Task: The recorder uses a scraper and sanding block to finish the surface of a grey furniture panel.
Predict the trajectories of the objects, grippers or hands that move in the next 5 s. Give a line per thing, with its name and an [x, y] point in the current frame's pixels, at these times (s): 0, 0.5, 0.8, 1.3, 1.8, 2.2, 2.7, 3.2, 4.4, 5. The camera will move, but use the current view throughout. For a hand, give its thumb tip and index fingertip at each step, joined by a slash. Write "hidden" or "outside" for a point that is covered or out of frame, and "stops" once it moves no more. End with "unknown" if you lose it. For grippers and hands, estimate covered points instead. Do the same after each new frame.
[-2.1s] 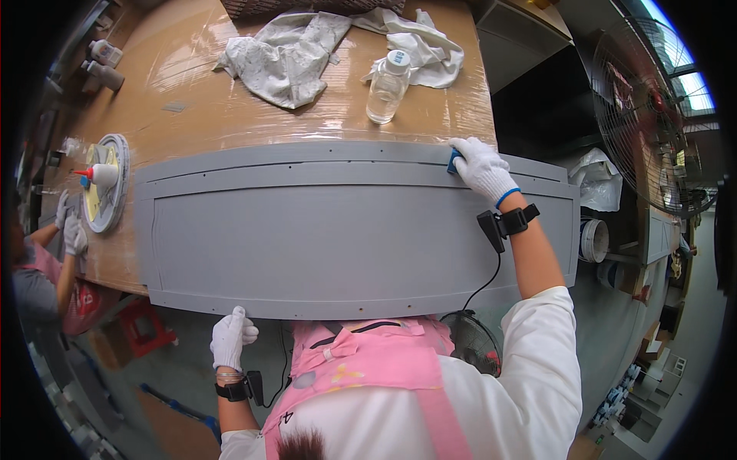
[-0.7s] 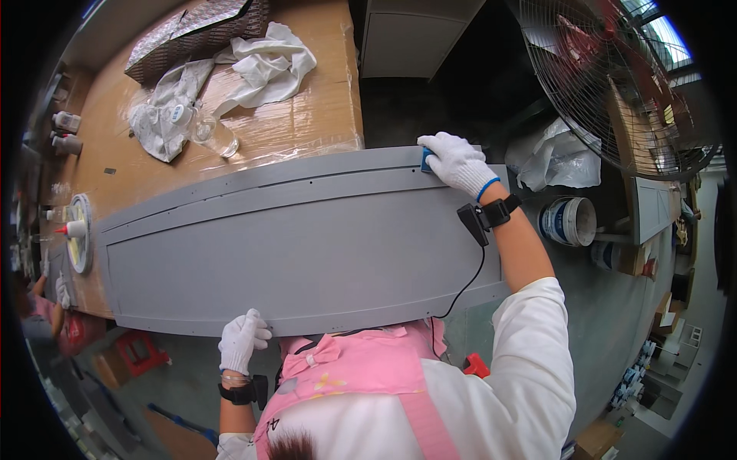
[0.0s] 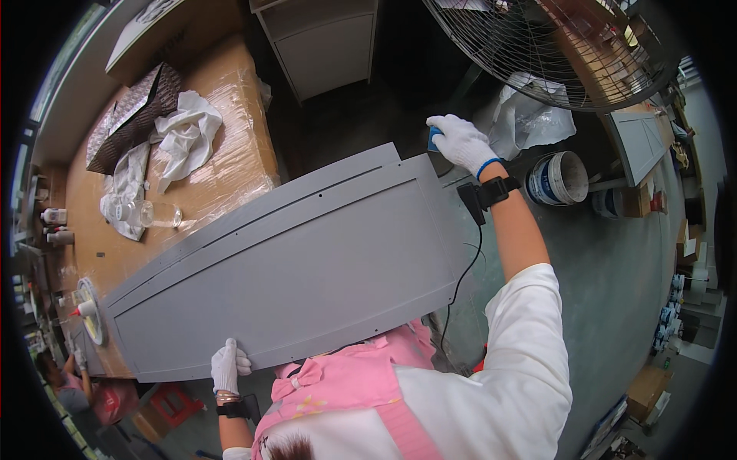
small blue scraper: [433, 139] [435, 147] [434, 144] [441, 147] [441, 155] [452, 190] [488, 285] [479, 293] [430, 315] [390, 333]
left hand: [228, 339]/[241, 356] [225, 338]/[238, 355] [224, 338]/[238, 356] [224, 337]/[237, 355] [223, 334]/[236, 352] [221, 332]/[233, 350] [224, 328]/[232, 346] [224, 326]/[233, 344] [227, 330]/[237, 345] [227, 359]/[237, 363]
right hand: [440, 134]/[432, 123] [442, 143]/[439, 131] [438, 144]/[437, 128] [443, 147]/[445, 132] [447, 155]/[446, 141] [460, 191]/[457, 175] [494, 288]/[495, 272] [476, 297]/[493, 290] [427, 320]/[444, 312] [382, 335]/[399, 330]

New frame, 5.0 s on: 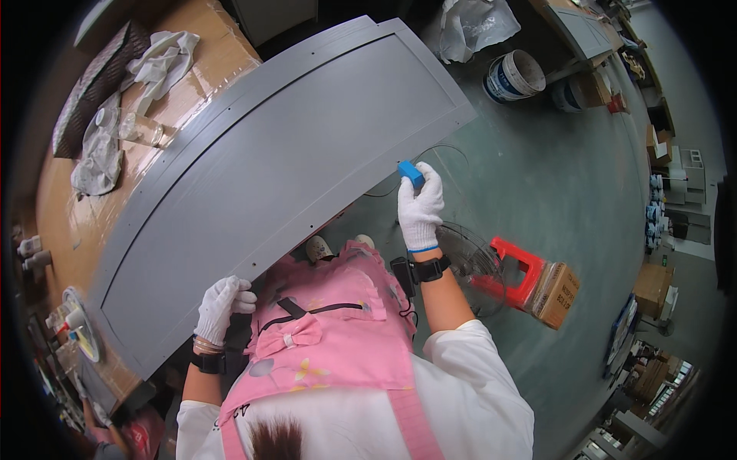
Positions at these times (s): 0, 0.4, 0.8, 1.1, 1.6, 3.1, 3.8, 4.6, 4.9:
small blue scraper: [410, 175] [371, 198] [331, 224] [276, 267] [229, 311] [177, 358] [169, 366] [157, 376] [155, 379]
left hand: [231, 280]/[244, 288] [247, 326]/[259, 330] [255, 375]/[266, 374] [240, 385]/[251, 383] [192, 383]/[202, 382] [160, 401]/[168, 401] stops
right hand: [402, 181]/[418, 168] [366, 205]/[379, 190] [325, 232]/[336, 217] [279, 271]/[284, 257] [233, 313]/[236, 303] [179, 360]/[178, 354] [170, 367]/[168, 364] [161, 377]/[154, 375] [160, 379]/[151, 378]

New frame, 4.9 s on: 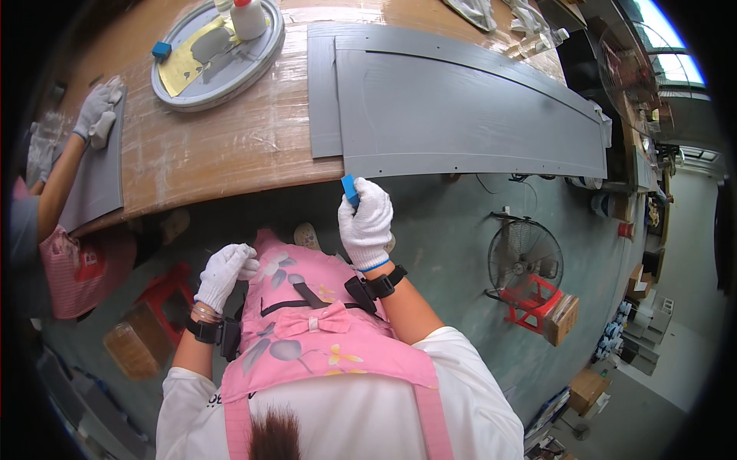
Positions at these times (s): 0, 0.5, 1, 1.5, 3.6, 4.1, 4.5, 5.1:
small blue scraper: [350, 190] [397, 183] [495, 178] [521, 148] [407, 129] [391, 71] [377, 53] [378, 51]
left hand: [241, 247]/[251, 255] [249, 240]/[257, 249] [296, 233]/[303, 241] [335, 232]/[335, 235] [287, 216]/[295, 217] [289, 211]/[297, 211] [283, 227]/[291, 226] [284, 227]/[292, 224]
right hand: [349, 197]/[360, 182] [395, 189]/[410, 178] [493, 180]/[507, 176] [525, 152]/[526, 144] [410, 135]/[409, 112] [399, 69]/[396, 61] [383, 49]/[378, 46] [385, 45]/[378, 45]

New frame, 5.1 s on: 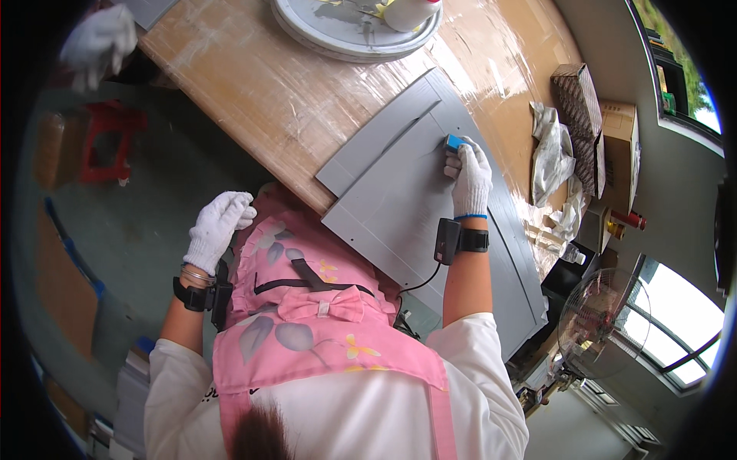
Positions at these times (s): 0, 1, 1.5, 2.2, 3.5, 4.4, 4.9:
small blue scraper: [455, 144] [450, 151] [452, 149] [432, 158] [425, 161] [407, 175] [391, 195]
right hand: [465, 147]/[460, 139] [457, 154]/[458, 145] [456, 153]/[460, 144] [436, 161]/[447, 156] [428, 165]/[439, 158] [408, 181]/[421, 168] [393, 201]/[404, 187]

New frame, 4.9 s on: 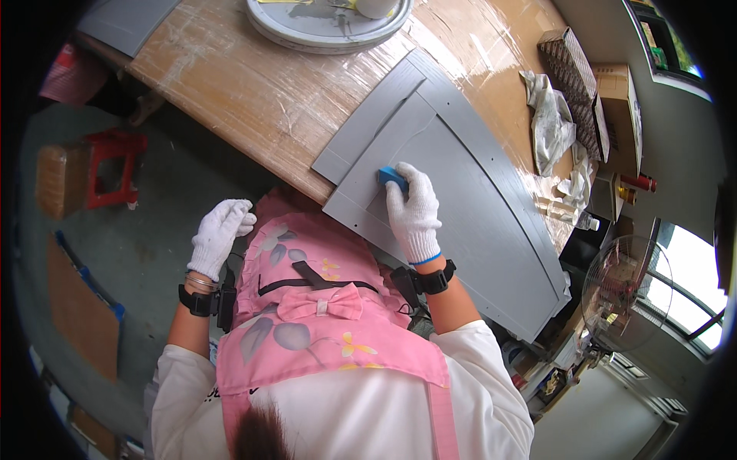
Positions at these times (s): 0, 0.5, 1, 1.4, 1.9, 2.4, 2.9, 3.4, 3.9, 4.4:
small blue scraper: [390, 178] [379, 203] [382, 199] [392, 177] [390, 138] [294, 145] [241, 196] [268, 159] [289, 173] [324, 188]
stained white rag: [550, 122] [550, 122] [550, 122] [550, 122] [550, 122] [550, 122] [536, 111] [571, 198] [457, 217] [416, 222]
left hand: [239, 204]/[248, 207] [241, 203]/[249, 204] [242, 198]/[249, 201] [241, 196]/[248, 199] [268, 176]/[270, 163] [311, 156]/[308, 141] [259, 197]/[248, 184] [282, 167]/[273, 152] [306, 176]/[297, 164] [340, 189]/[317, 187]
right hand: [394, 184]/[402, 168] [380, 209]/[391, 191] [379, 209]/[392, 192] [392, 184]/[405, 169] [412, 137]/[381, 137] [468, 133]/[450, 137] [531, 119]/[545, 139] [592, 233]/[592, 217] [455, 196]/[470, 180] [382, 222]/[384, 205]

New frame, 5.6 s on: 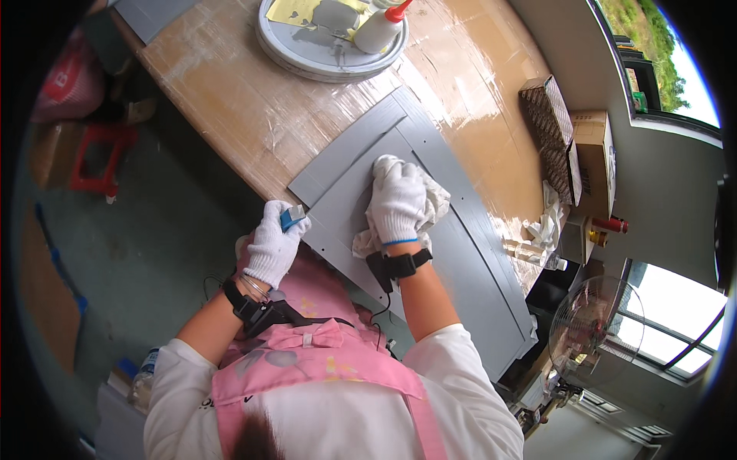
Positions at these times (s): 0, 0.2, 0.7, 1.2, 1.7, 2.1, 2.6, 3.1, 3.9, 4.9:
stained white rag: [409, 201] [416, 189] [405, 206] [414, 211] [407, 218] [390, 234] [409, 255] [394, 236] [393, 241] [421, 258]
right hand: [390, 169]/[396, 166] [399, 162]/[402, 160] [386, 181]/[394, 177] [407, 177]/[418, 161] [397, 185]/[403, 175] [375, 204]/[378, 189] [433, 208]/[458, 194] [398, 183]/[413, 169] [390, 185]/[386, 180] [408, 228]/[405, 220]

